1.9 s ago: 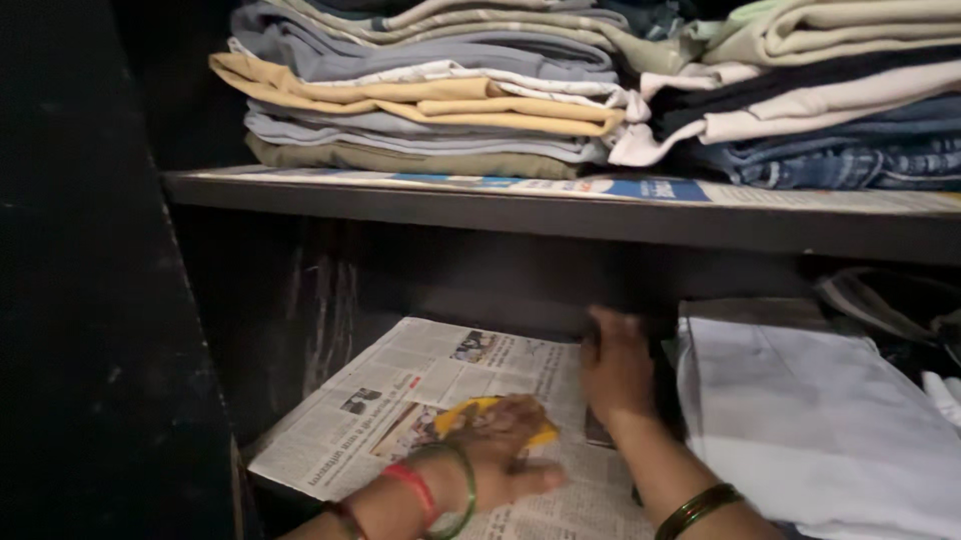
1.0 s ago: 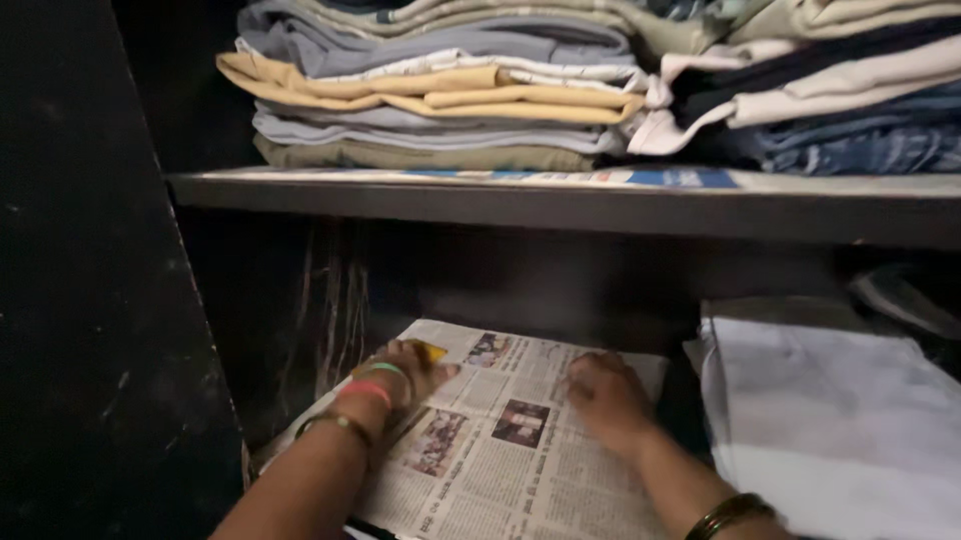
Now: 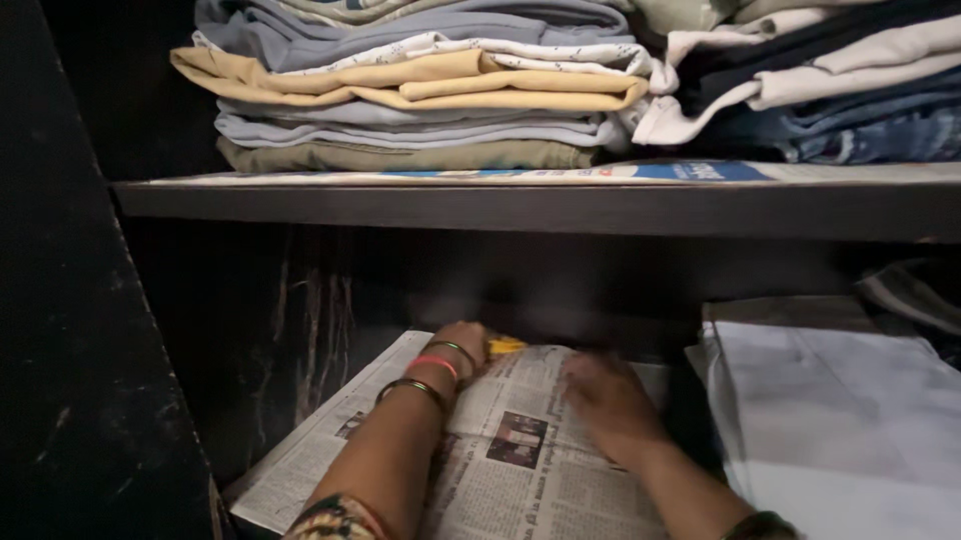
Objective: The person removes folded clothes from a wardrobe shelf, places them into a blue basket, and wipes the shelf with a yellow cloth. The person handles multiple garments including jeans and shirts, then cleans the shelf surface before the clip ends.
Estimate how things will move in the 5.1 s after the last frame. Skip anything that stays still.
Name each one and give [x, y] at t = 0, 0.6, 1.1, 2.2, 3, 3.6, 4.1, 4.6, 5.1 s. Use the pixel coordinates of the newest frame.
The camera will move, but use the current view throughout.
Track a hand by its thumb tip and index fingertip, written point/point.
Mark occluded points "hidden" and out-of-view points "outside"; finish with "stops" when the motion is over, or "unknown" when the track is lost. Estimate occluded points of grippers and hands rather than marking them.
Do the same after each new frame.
yellow cloth: [505, 347] [470, 338] [442, 331] [386, 353] outside [415, 522] [330, 429] [471, 423] [538, 435]
left hand: [483, 348]/[491, 343] [599, 382]/[588, 376] [438, 368]/[454, 347] [420, 375]/[391, 380] [379, 461]/[323, 503] [406, 452]/[392, 389] [429, 483]/[361, 450] [530, 475]/[484, 443] [571, 451]/[564, 435]
right hand: [566, 380]/[570, 369] [588, 353]/[594, 334] [574, 370]/[580, 356] [549, 404]/[559, 401] [549, 401]/[552, 398] [546, 400]/[547, 398] [542, 411]/[543, 403] [539, 409]/[526, 388] [548, 371]/[545, 355]

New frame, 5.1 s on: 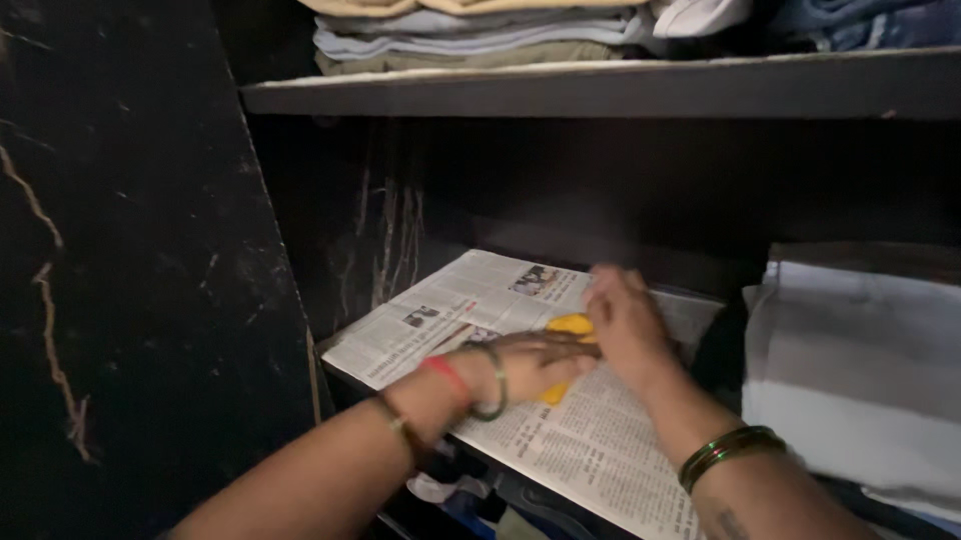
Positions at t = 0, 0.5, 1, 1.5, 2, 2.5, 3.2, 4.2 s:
yellow cloth: [568, 345] [458, 267] [354, 350] [508, 359] [508, 352] outside outside outside
left hand: [593, 359]/[596, 352] [526, 289]/[495, 296] [395, 359]/[372, 355] [486, 327]/[500, 300] [485, 384]/[486, 350] [485, 384]/[489, 345] [776, 493]/[762, 466] outside
right hand: [591, 292]/[591, 278] [577, 310]/[599, 294] [569, 317]/[594, 292] [501, 339]/[497, 302] [539, 350]/[516, 344] outside outside outside

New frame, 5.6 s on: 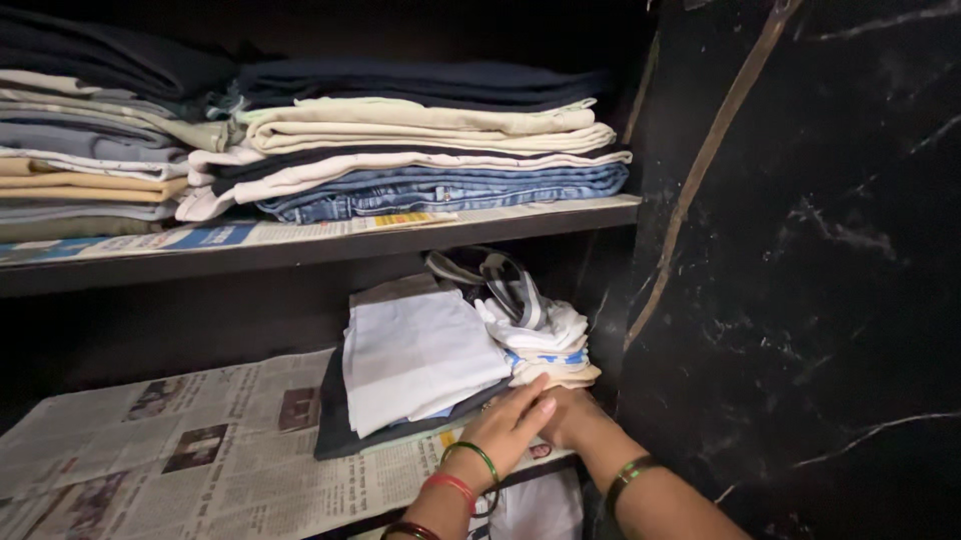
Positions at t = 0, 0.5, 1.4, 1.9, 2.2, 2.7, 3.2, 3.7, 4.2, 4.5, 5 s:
yellow cloth: hidden hidden [576, 502] outside outside outside outside outside outside outside outside
left hand: [550, 405]/[543, 374] [549, 404]/[539, 381] [501, 381]/[521, 388] [515, 531]/[511, 518] outside outside outside outside outside outside outside
right hand: [522, 414]/[524, 405] [549, 429]/[556, 402] [565, 475]/[540, 465] [539, 516]/[520, 497] outside outside outside outside/[484, 536] outside outside outside

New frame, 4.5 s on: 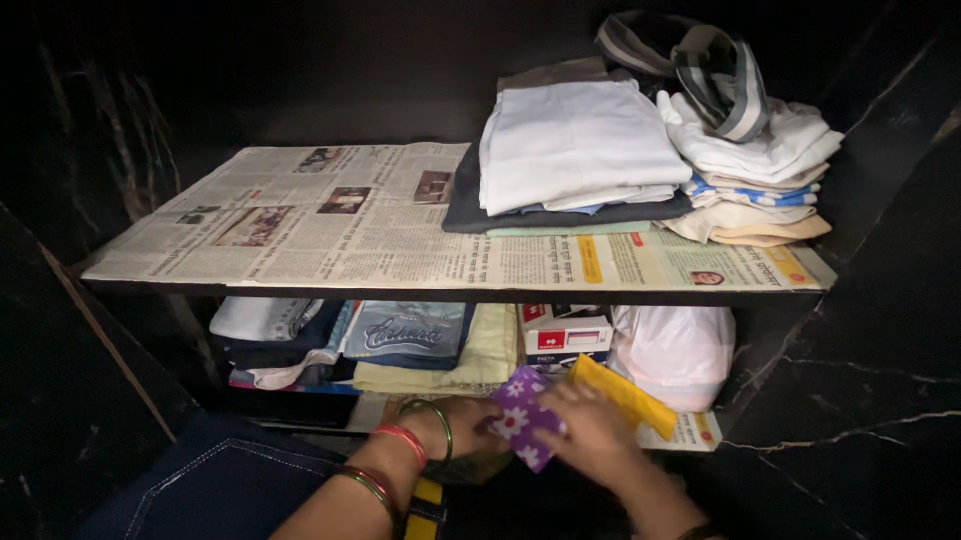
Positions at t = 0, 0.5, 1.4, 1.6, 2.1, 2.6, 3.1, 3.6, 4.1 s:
purple floral cloth: [526, 415] [528, 411] [578, 321] [572, 270] [688, 11] outside hidden hidden outside
gray striped belt: [697, 72] [697, 72] [697, 72] [697, 72] [697, 72] [697, 72] [702, 52] [655, 65] [623, 81]
left hand: [506, 452]/[499, 422] [521, 421]/[516, 382] [544, 318]/[542, 316] [540, 293]/[539, 285] [550, 211]/[547, 195] [627, 164]/[627, 153] [751, 125]/[777, 124] [680, 123]/[665, 88] [629, 107]/[610, 89]
right hand: [539, 434]/[539, 396] [555, 418]/[545, 396] [618, 359]/[614, 346] [630, 324]/[624, 316] [700, 214]/[685, 217] [816, 205]/[811, 169] [924, 197]/[959, 76] [917, 180]/[924, 72] [767, 98]/[778, 46]

